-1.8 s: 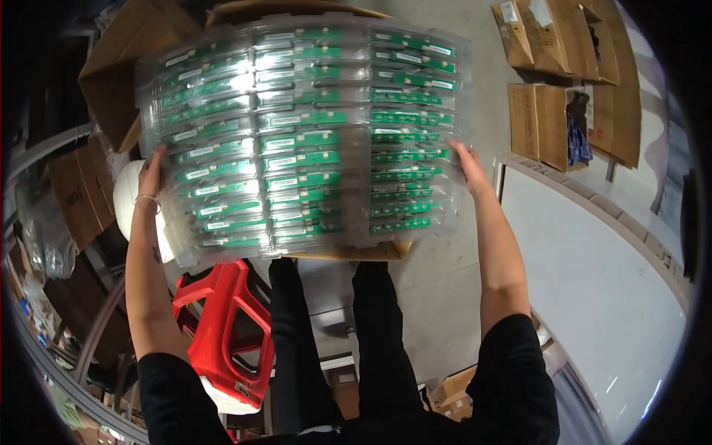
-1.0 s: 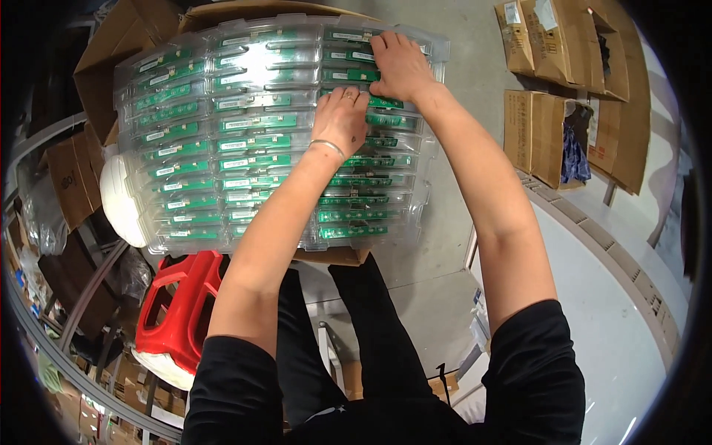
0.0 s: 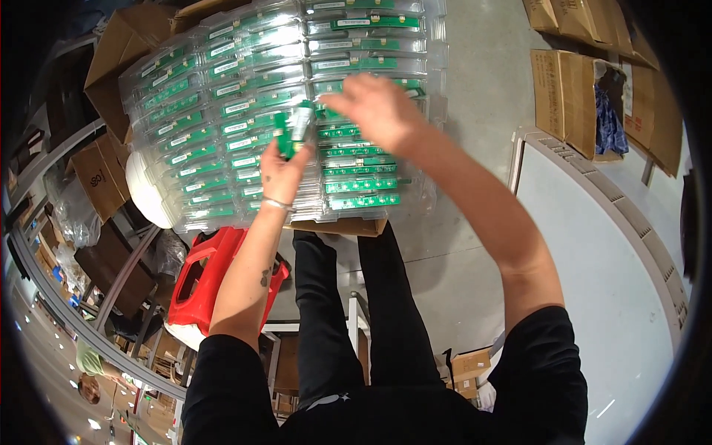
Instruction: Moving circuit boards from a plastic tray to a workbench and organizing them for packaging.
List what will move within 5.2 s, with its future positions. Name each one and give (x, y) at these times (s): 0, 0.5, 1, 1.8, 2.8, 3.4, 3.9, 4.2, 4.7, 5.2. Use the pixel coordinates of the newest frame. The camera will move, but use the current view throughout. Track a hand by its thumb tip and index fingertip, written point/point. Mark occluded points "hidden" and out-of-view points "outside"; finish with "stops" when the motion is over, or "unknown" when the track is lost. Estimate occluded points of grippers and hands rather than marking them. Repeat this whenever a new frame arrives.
bunch of green circuit boards: (295, 128) (370, 111) (372, 88) (277, 176) (293, 190) (293, 271) outside outside (287, 423) (315, 412)
left hand: (308, 139)/(304, 133) (367, 128)/(359, 105) (360, 103)/(361, 83) (301, 173)/(298, 164) (311, 191)/(310, 181) (244, 302)/(304, 266) outside outside (282, 433)/(284, 429) (301, 418)/(305, 417)
right hand: (355, 106)/(329, 94) (421, 115)/(420, 102) (380, 152)/(376, 135) (374, 173)/(367, 165) (374, 199)/(372, 194) (298, 348)/(262, 339) outside outside (251, 437)/(241, 430) (303, 380)/(301, 367)

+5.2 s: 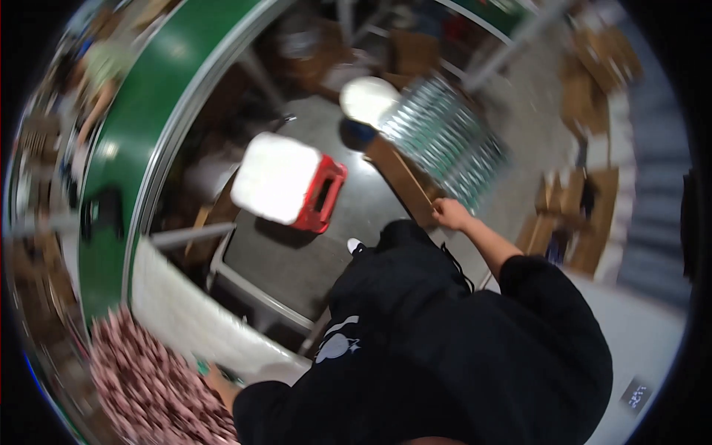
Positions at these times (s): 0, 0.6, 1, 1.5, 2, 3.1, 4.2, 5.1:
clear plastic tray: (443, 139) (443, 139) (452, 138) (475, 121) (503, 124) (454, 141) (505, 247) (498, 220)
single green circuit board: hidden (503, 142) (505, 142) (507, 142) (527, 139) (506, 137) hidden (462, 201)
left hand: (205, 362)/(205, 366) (367, 157)/(365, 152) (395, 152)/(399, 149) (413, 131)/(420, 129) (433, 115)/(442, 113) (382, 137)/(391, 138) (428, 190)/(430, 187) (454, 214)/(453, 213)
right hand: (436, 214)/(436, 209) (446, 213)/(445, 214) (432, 190)/(432, 184) (454, 177)/(456, 172) (482, 165)/(484, 162) (455, 174)/(459, 171) (511, 276)/(512, 281) (457, 199)/(454, 195)

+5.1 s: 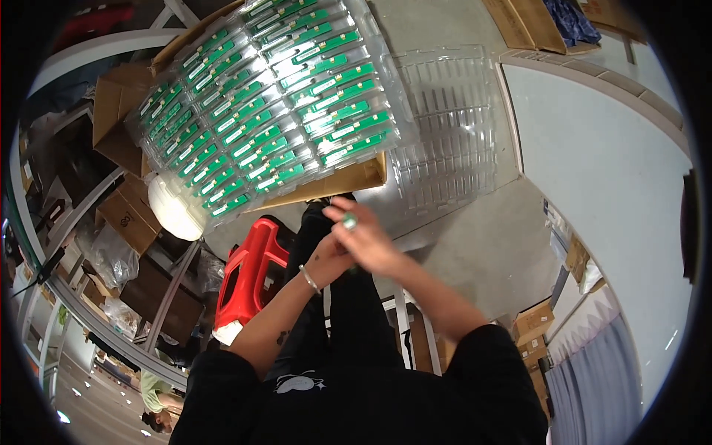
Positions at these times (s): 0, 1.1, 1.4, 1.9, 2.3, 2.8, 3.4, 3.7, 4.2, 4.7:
clear plastic tray: (443, 125) (430, 111) (437, 114) (473, 118) (524, 94) (534, 111) (539, 124) (542, 117) stops
single green circuit board: (349, 221) (283, 327) (273, 343) (282, 327) (290, 313) (294, 289) (293, 280) (308, 228) (344, 106) (351, 102)
left hand: (361, 253)/(362, 236) (275, 352)/(272, 359) (280, 346)/(277, 352) (289, 328)/(286, 330) (297, 315)/(292, 316) (300, 292)/(297, 293) (300, 280)/(297, 281) (316, 227)/(312, 226) (342, 117)/(340, 94) (341, 116)/(338, 103)
right hand: (340, 232)/(333, 213) (488, 106)/(499, 102) (494, 112)/(503, 106) (519, 153)/(529, 153) (558, 151)/(569, 152) (580, 157)/(586, 151) (582, 156)/(592, 149) (488, 143)/(489, 133) (358, 147)/(351, 132) (357, 140)/(352, 137)

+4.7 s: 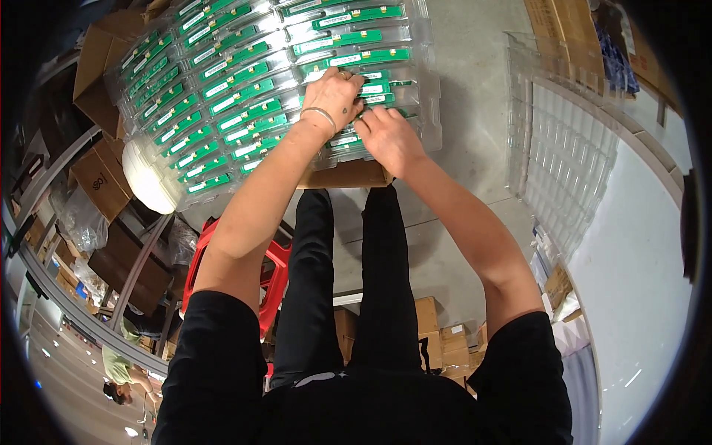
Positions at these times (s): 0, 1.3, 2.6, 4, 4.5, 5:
single green circuit board: (373, 87) (276, 144) (348, 139) (325, 140) (326, 133) (321, 133)
bunch of green circuit boards: (356, 60) (347, 117) (359, 56) outside outside outside
left hand: (357, 101)/(356, 85) (289, 115)/(307, 118) (348, 114)/(353, 110) (324, 115)/(330, 110) (325, 108)/(331, 102) (319, 111)/(325, 105)
right hand: (370, 132)/(365, 127) (375, 128)/(361, 112) (371, 63)/(358, 44) outside outside outside

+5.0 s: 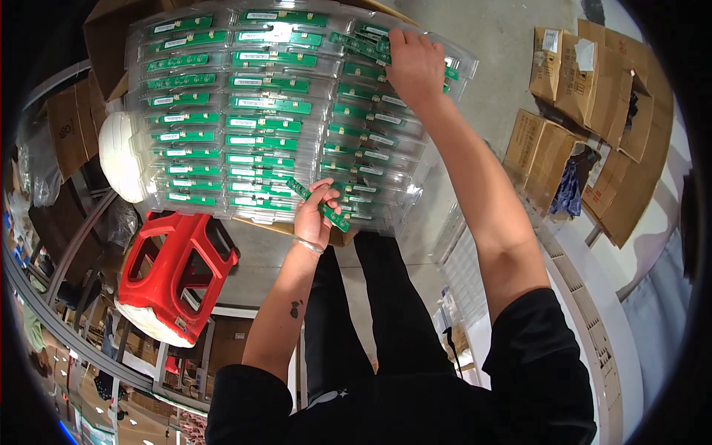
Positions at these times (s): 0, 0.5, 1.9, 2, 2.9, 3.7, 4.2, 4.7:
single green circuit board: (319, 204) (319, 198) (245, 202) (247, 199) (258, 200) (254, 207) (248, 209) (248, 212)
bunch of green circuit boards: (386, 52) (395, 53) (228, 199) (229, 197) (240, 199) (235, 207) (230, 208) (231, 211)
bunch of green circuit boards: (267, 117) (267, 117) (267, 117) (267, 117) (271, 60) (271, 84) (275, 102) (278, 133)
left hand: (325, 185)/(330, 179) (325, 177)/(332, 169) (233, 199)/(238, 168) (239, 200)/(242, 166) (250, 201)/(249, 169) (243, 208)/(243, 178) (238, 209)/(238, 180) (237, 211)/(237, 184)
right hand: (397, 56)/(395, 43) (406, 64)/(410, 47) (292, 33)/(288, 18) (291, 37)/(288, 20) (280, 61)/(273, 35) (280, 94)/(274, 72) (282, 116)/(277, 97) (281, 149)/(270, 126)

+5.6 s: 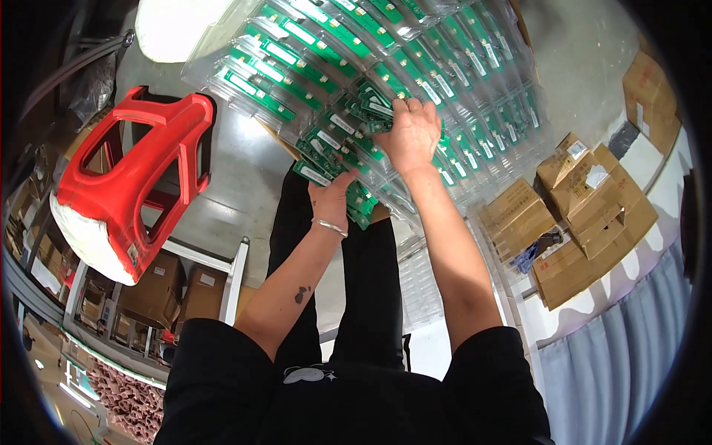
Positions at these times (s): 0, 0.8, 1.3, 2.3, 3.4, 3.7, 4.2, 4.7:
bunch of green circuit boards: (334, 178) (328, 184) (317, 192) (295, 189) (171, 392) (162, 374) (157, 370) hidden
bunch of green circuit boards: (384, 117) (348, 138) (348, 148) (353, 168) (158, 388) (152, 360) (156, 369) hidden
left hand: (353, 172)/(338, 155) (344, 178)/(335, 161) (329, 182)/(321, 169) (314, 188)/(314, 166) (162, 396)/(158, 386) (160, 376)/(154, 373) (161, 371)/(157, 373) (111, 324)/(99, 310)
right hand: (382, 137)/(396, 112) (352, 161)/(364, 128) (357, 166)/(363, 144) (344, 175)/(349, 159) (153, 392)/(160, 383) (154, 367)/(161, 354) (144, 371)/(146, 363) (361, 192)/(371, 182)

